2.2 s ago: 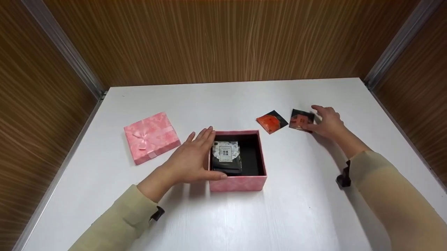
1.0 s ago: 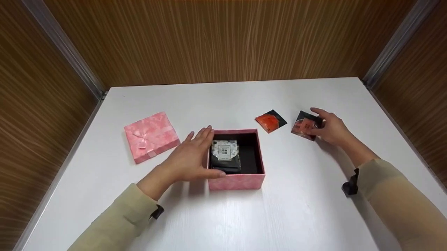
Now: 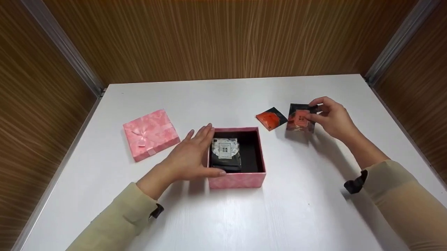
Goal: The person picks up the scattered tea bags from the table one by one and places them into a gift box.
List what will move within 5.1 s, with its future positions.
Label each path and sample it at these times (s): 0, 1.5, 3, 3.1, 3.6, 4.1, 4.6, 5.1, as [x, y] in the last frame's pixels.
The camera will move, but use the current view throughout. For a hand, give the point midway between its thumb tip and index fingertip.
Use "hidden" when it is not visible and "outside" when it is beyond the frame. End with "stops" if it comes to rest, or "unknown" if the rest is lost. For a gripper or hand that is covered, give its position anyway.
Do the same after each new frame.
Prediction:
black and reddish-brown tea bag: [301, 118] [246, 130] [232, 148] [231, 149] [224, 151] stops
right hand: [311, 110] [257, 128] [236, 146] [236, 147] [234, 151] [235, 147] [269, 105] [284, 99]

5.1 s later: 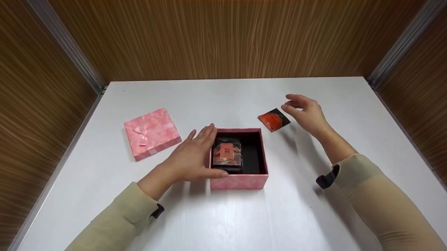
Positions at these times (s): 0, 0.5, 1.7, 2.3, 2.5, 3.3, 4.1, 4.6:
black and bright orange tea bag: [274, 120] [273, 120] [275, 119] [278, 117] [279, 118] [281, 117] [265, 111] [249, 129]
right hand: [288, 101] [282, 112] [282, 117] [286, 114] [287, 111] [292, 107] [277, 109] [262, 126]

